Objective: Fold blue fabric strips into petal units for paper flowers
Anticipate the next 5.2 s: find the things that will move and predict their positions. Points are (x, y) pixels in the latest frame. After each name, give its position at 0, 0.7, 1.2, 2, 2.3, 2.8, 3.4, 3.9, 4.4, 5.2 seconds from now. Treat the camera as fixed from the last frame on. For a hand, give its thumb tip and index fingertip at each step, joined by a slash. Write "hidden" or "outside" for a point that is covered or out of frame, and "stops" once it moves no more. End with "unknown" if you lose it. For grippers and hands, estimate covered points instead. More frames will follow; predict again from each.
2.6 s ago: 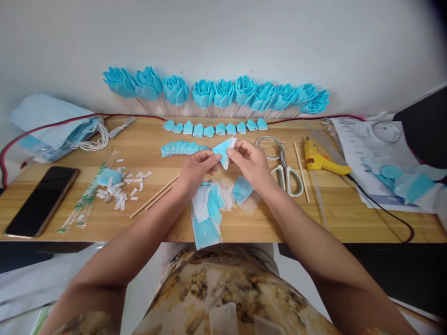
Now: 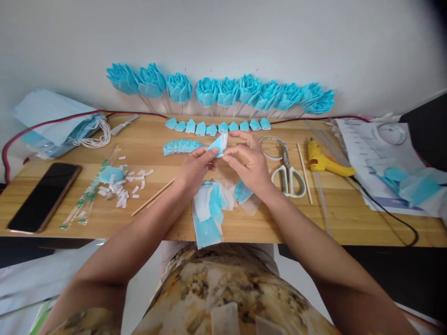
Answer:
blue and white fabric petal piece: (219, 145) (222, 148) (223, 148) (222, 155) (220, 154) (220, 154) (221, 154) stops
left hand: (222, 147)/(214, 157) (225, 151)/(217, 161) (225, 154)/(220, 162) (227, 158)/(223, 163) (227, 155)/(222, 161) (225, 154)/(222, 159) (224, 152)/(221, 160) (224, 154)/(221, 162) (226, 151)/(222, 157) (224, 155)/(219, 161)
right hand: (224, 155)/(223, 157) (224, 155)/(228, 155) (225, 157)/(232, 159) (230, 152)/(226, 154) (232, 153)/(220, 152) (232, 153)/(218, 154) (235, 144)/(228, 152) (228, 156)/(232, 159) (230, 154)/(234, 157) (225, 161)/(237, 165)

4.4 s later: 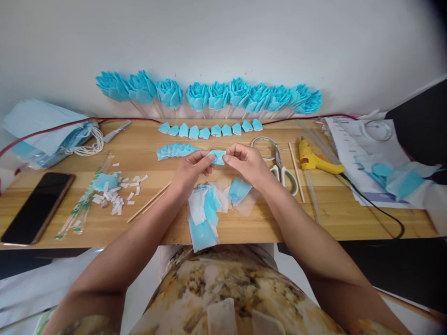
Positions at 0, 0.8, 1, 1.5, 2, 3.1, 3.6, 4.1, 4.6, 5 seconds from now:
left hand: (217, 155)/(215, 161) (216, 159)/(212, 165) (215, 159)/(212, 164) (220, 162)/(215, 167) (212, 152)/(214, 161) (223, 164)/(219, 171) stops
right hand: (222, 158)/(227, 160) (217, 165)/(229, 168) (218, 166)/(227, 169) (223, 161)/(216, 153) (226, 155)/(220, 144) (226, 151)/(222, 142) (289, 139)/(283, 136) (281, 150)/(277, 150) (280, 146)/(276, 148) (240, 164)/(234, 168)

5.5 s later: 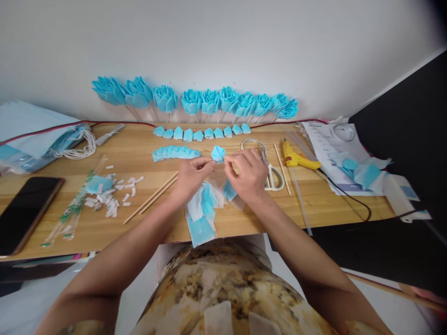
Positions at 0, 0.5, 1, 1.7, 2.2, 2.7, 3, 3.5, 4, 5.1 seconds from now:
blue and white fabric petal piece: (219, 154) (218, 155) (213, 154) (218, 156) (215, 157) (216, 158) (216, 159) (217, 160) (217, 161) (219, 166)
right hand: (232, 158)/(226, 165) (229, 159)/(223, 164) (221, 165)/(214, 160) (222, 160)/(217, 142) (220, 163)/(214, 146) unknown

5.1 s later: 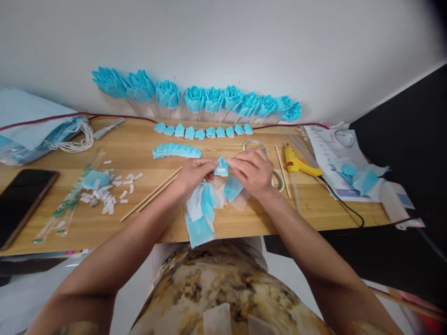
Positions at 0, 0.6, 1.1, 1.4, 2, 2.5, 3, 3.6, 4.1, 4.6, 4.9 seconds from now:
blue and white fabric petal piece: (221, 167) (220, 166) (216, 161) (216, 159) (218, 157) (219, 159) (224, 166) (221, 156) (219, 155) (220, 161) (222, 162)
left hand: (220, 163)/(215, 175) (219, 161)/(215, 171) (215, 157)/(212, 165) (214, 156)/(213, 166) (218, 159)/(212, 165) (224, 164)/(215, 171) (226, 170)/(212, 178) (221, 161)/(216, 163) (218, 159)/(212, 164) (222, 164)/(212, 169) (222, 166)/(213, 170)
right hand: (233, 164)/(223, 162) (230, 165)/(220, 165) (238, 155)/(222, 147) (222, 154)/(217, 141) (224, 155)/(218, 143) (223, 155)/(220, 145) (228, 150)/(222, 146) (222, 158)/(220, 146) (222, 158)/(219, 147) (222, 156)/(217, 149) (226, 153)/(219, 147)

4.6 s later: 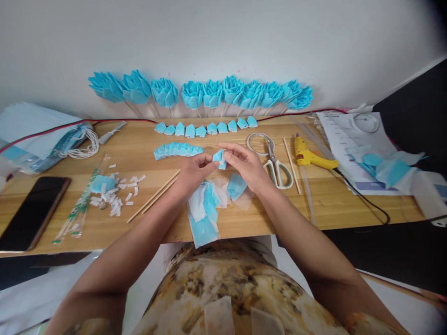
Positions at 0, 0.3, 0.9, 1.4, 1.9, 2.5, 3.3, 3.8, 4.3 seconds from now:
left hand: (222, 162)/(213, 168) (223, 165)/(214, 169) (222, 163)/(215, 170) (223, 160)/(214, 167) (222, 164)/(210, 173) (223, 163)/(214, 170) (219, 158)/(214, 164) (217, 157)/(210, 165) (212, 152)/(208, 159)
right hand: (222, 155)/(217, 147) (226, 151)/(219, 145) (233, 143)/(223, 142) (222, 157)/(218, 144) (222, 155)/(219, 147) (227, 148)/(220, 144) (224, 156)/(219, 144) (224, 153)/(219, 148) (218, 161)/(221, 164)

